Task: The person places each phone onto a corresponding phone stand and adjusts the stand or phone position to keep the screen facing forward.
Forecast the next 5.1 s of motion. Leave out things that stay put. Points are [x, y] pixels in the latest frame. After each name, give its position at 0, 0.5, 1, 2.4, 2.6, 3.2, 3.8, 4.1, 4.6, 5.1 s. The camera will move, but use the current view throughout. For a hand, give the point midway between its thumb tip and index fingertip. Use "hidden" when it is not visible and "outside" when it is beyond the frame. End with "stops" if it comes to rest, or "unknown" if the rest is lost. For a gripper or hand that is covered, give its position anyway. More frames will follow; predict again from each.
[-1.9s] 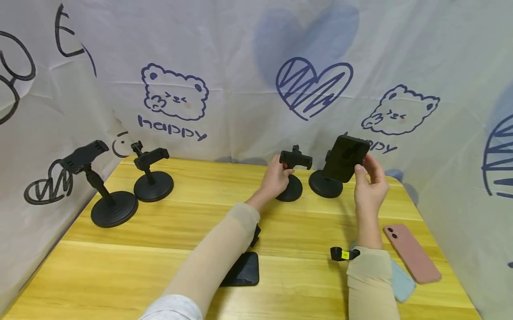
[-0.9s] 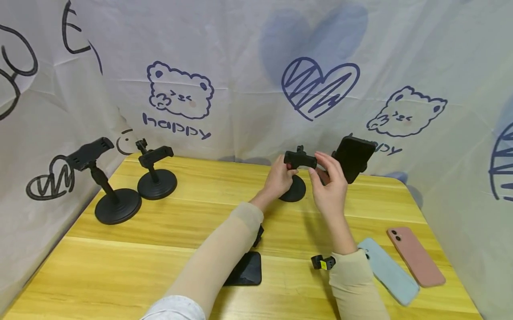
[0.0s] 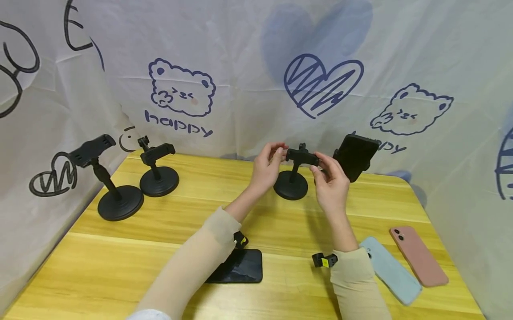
black smartphone: [236, 267] [236, 267] [236, 267] [239, 271] [239, 271] [240, 270] [251, 240] [256, 212] [258, 171] [252, 163]
left hand: [282, 147] [286, 153] [284, 155] [248, 258] [246, 260] [245, 262] [256, 233] [257, 208] [259, 170] [257, 163]

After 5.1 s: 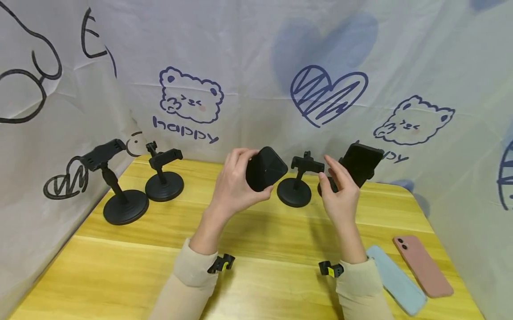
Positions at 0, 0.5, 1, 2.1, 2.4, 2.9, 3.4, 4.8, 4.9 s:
black smartphone: [264, 170] [274, 178] [283, 185] [285, 170] [288, 168] [288, 168] [283, 177] [286, 185] [286, 183]
left hand: [263, 169] [273, 177] [282, 184] [264, 163] [272, 171] [272, 171] [269, 178] [273, 176] [274, 176]
right hand: [318, 165] [297, 168] [292, 175] [312, 167] [315, 166] [314, 165] [310, 169] [296, 181] [297, 179]

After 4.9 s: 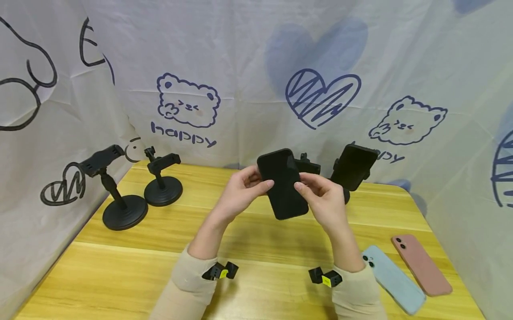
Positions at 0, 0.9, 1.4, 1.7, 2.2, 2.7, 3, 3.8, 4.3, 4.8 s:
black smartphone: [282, 184] [285, 174] [284, 181] [290, 175] [307, 156] [329, 143] [326, 144] stops
black round-base phone stand: [305, 168] [305, 168] [305, 168] [305, 168] [305, 168] [305, 168] [295, 176] stops
left hand: [271, 178] [275, 184] [269, 183] [270, 177] [266, 158] [284, 160] [288, 161] stops
right hand: [293, 180] [294, 176] [284, 186] [287, 181] [305, 164] [324, 151] [322, 150] [320, 151] [316, 151] [316, 154]

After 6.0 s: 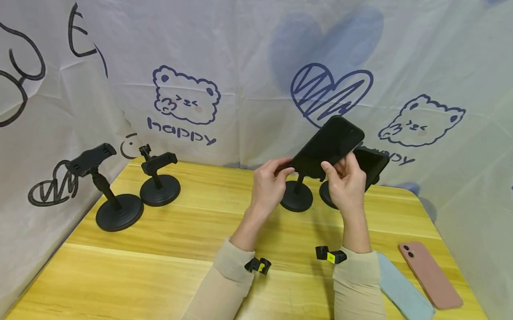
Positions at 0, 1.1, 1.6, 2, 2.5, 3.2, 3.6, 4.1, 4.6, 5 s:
black smartphone: [326, 147] [317, 149] [317, 150] [318, 150] [319, 151] [316, 157] [317, 157] [318, 157] [312, 163] [312, 165]
black round-base phone stand: [300, 183] [298, 186] [298, 185] [298, 185] [298, 185] [297, 189] [297, 189] [296, 189] [295, 194] [296, 196]
right hand: [321, 156] [318, 149] [329, 144] [329, 146] [329, 147] [327, 153] [332, 146] [332, 147] [326, 152] [325, 155]

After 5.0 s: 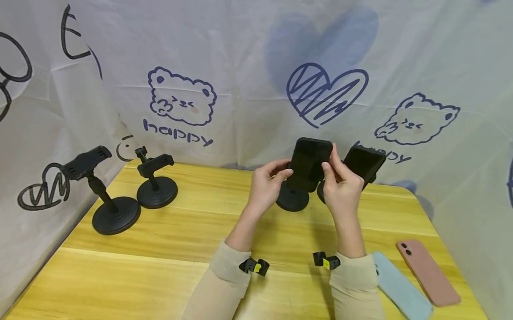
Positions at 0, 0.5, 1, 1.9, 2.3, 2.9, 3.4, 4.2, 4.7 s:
left hand: [289, 165] [290, 166] [289, 166] [290, 166] [289, 165] [231, 168] [174, 174] [150, 169] [150, 168]
right hand: [322, 154] [325, 148] [324, 150] [322, 162] [317, 172] stops

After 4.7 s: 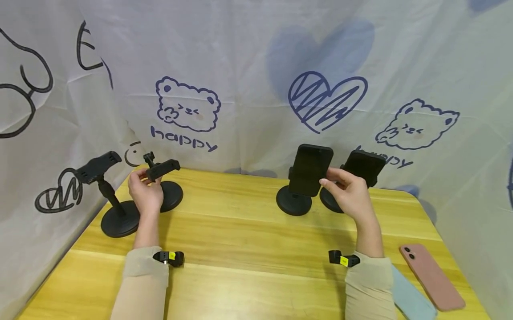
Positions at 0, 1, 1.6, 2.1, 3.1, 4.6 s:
black round-base phone stand: [162, 182] [183, 184] [207, 187] [237, 188] [260, 193] [256, 193]
left hand: [156, 172] [179, 172] [202, 174] [229, 176] [251, 179] [250, 179]
right hand: [317, 174] [317, 175] [317, 175] [317, 175] [318, 170] [267, 180]

